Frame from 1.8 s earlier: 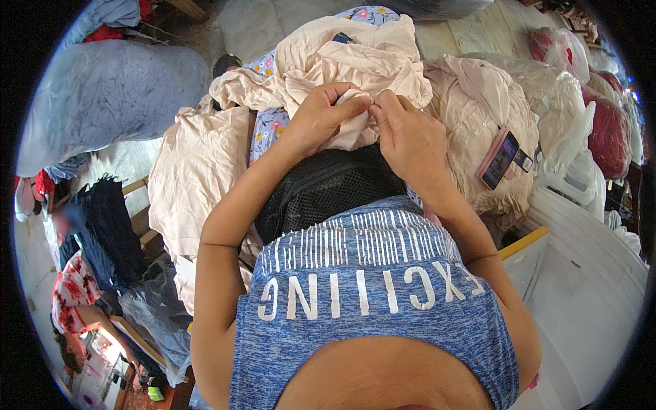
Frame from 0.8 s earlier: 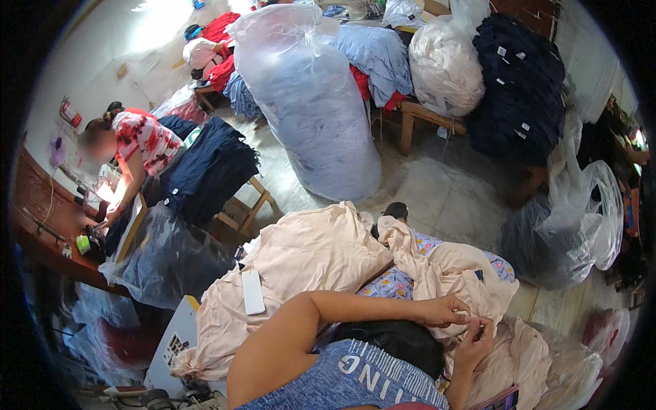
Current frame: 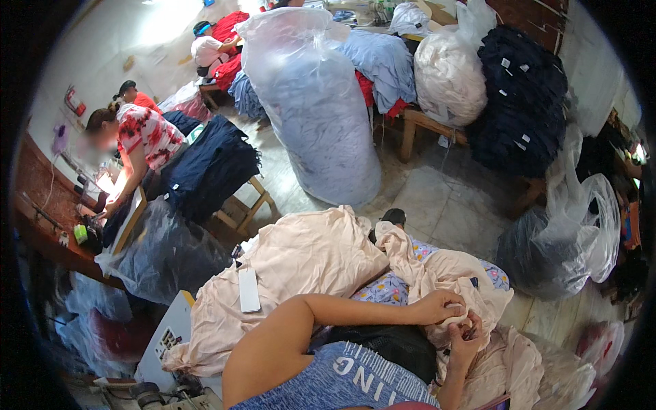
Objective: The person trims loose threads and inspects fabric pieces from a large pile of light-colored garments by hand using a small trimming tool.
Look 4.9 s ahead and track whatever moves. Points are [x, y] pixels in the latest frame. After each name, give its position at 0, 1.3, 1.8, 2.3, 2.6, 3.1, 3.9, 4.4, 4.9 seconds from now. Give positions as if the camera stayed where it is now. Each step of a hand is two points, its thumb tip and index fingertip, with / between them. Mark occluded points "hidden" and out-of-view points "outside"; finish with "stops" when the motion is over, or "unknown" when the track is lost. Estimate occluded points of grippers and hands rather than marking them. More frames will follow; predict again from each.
cream buttoned shirt: [453, 284] [448, 291] [446, 294] [465, 295] [472, 299] [487, 311] [477, 304] stops
red thread snips with black strap: [467, 331] [497, 327] [487, 335] [491, 335] [482, 336] [478, 331] hidden hidden hidden
left hand: [464, 313]/[462, 314] [479, 334]/[469, 331] [476, 314]/[469, 322] [471, 314]/[473, 308] [472, 318]/[475, 314] [465, 328]/[459, 331] [471, 322]/[474, 317] [469, 326]/[466, 325] [469, 327]/[466, 324]
right hand: [453, 323]/[464, 316] [481, 322]/[484, 327] [476, 324]/[478, 326] [484, 321]/[482, 319] [473, 324]/[478, 321] [471, 324]/[469, 326] [472, 333]/[467, 336] stops

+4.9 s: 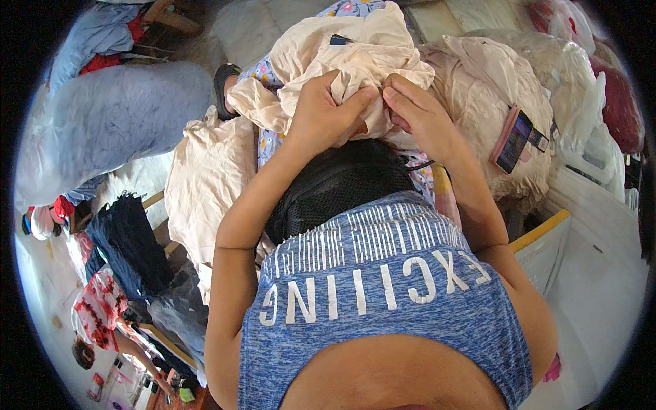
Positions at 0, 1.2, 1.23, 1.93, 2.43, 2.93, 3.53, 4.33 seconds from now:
cream buttoned shirt: [343, 61] [342, 63] [342, 62] [340, 60] [357, 66] [339, 64] [331, 66] [328, 75]
red thread snips with black strap: hidden hidden hidden [410, 96] [385, 83] hidden hidden [394, 53]
left hand: [373, 93]/[368, 91] [368, 92]/[368, 84] [368, 93]/[368, 85] [360, 95]/[361, 83] [358, 96]/[363, 87] [347, 75]/[358, 78] [360, 80]/[366, 75] [367, 125]/[356, 125]
right hand: [386, 93]/[388, 108] [382, 95]/[387, 99] [382, 95]/[387, 99] [378, 92]/[384, 91] [364, 82]/[365, 92] [376, 90]/[379, 94] [376, 87]/[381, 88] [373, 56]/[380, 54]

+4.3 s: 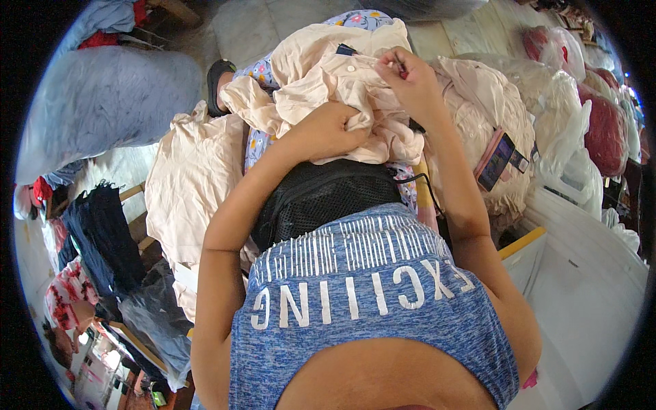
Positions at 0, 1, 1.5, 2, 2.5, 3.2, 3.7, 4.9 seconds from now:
cream buttoned shirt: [333, 82] [356, 84] [358, 84] [361, 85] [370, 87] [334, 74] [304, 84] [330, 80]
red thread snips with black strap: [399, 69] [416, 82] [430, 104] [495, 138] [498, 137] [414, 90] [393, 93] [411, 105]
left hand: [365, 134]/[353, 133] [361, 106]/[359, 85] [355, 96]/[355, 83] [355, 97]/[355, 85] [359, 102]/[358, 88] [377, 121]/[364, 91] [370, 92]/[353, 70] [388, 109]/[383, 96]
right hand: [379, 69]/[385, 68] [396, 73]/[393, 72] [412, 101]/[417, 98] [483, 137]/[507, 142] [489, 135]/[509, 141] [393, 98]/[396, 92] [368, 95]/[384, 93] [388, 102]/[395, 102]

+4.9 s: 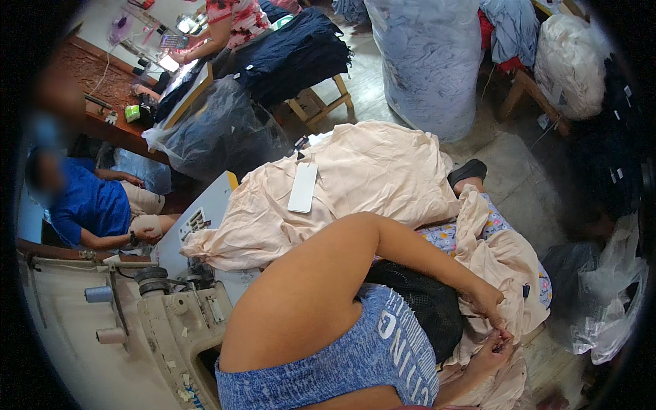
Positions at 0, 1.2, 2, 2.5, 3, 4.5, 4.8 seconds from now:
cream buttoned shirt: [502, 282] [501, 278] [509, 289] [511, 295] [512, 294] [506, 293] [506, 293]
left hand: [490, 329]/[495, 320] [488, 335]/[495, 324] [497, 321]/[495, 313] [496, 321]/[499, 316] [503, 314]/[503, 312] [495, 312]/[489, 308] [494, 313]/[489, 303]
right hand: [499, 330]/[498, 333] [494, 334]/[498, 332] [500, 327]/[496, 326] [498, 323]/[499, 324] [500, 332]/[490, 328] [492, 321]/[480, 319] [491, 321]/[480, 318]

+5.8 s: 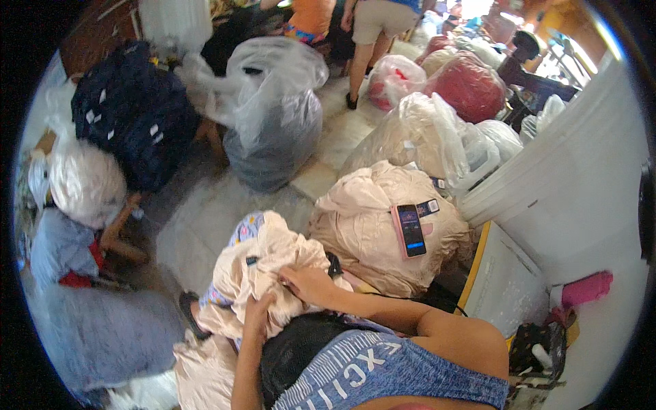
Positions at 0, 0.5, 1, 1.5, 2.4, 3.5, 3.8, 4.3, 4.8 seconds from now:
red thread snips with black strap: hidden [299, 274] [287, 294] [295, 282] [321, 310] stops
left hand: [273, 295]/[267, 284] [274, 292]/[252, 277] [293, 307]/[290, 304] [295, 315]/[293, 306] [292, 318]/[301, 311] stops
right hand: [291, 285]/[286, 276] [285, 260]/[285, 267] [269, 273]/[271, 280] [270, 258]/[275, 263] [510, 254]/[515, 254] [407, 210]/[419, 204] stops

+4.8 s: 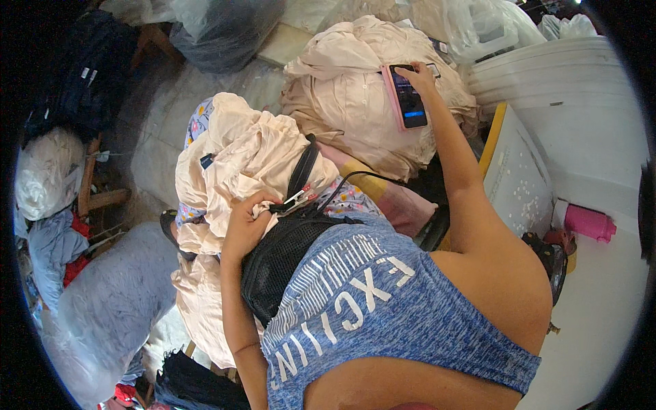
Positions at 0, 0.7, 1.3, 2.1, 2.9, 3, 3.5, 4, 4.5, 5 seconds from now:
cream buttoned shirt: [241, 162] [243, 161] [238, 160] [228, 174] [237, 171] [238, 170] [224, 191] [128, 282] [125, 237] [195, 207]
red thread snips with black strap: [295, 200] [297, 198] [254, 182] [270, 139] [279, 128] [286, 127] [294, 128] [290, 125] [315, 104] [266, 158]
left hand: [265, 214]/[277, 204] [266, 214]/[278, 204] [237, 198]/[240, 184] [284, 217]/[286, 197] [221, 192]/[214, 186] [229, 194]/[232, 194] [150, 245]/[175, 212] [118, 334]/[116, 280] [111, 234]/[117, 141] [224, 209]/[260, 160]
right hand: [396, 71]/[414, 65] [400, 68]/[413, 64] [313, 165]/[321, 174] [285, 155]/[290, 151] [274, 145]/[278, 155] [274, 143]/[284, 164] [272, 139]/[278, 159] [268, 147]/[271, 160] [281, 123]/[272, 124] [238, 174]/[236, 157]

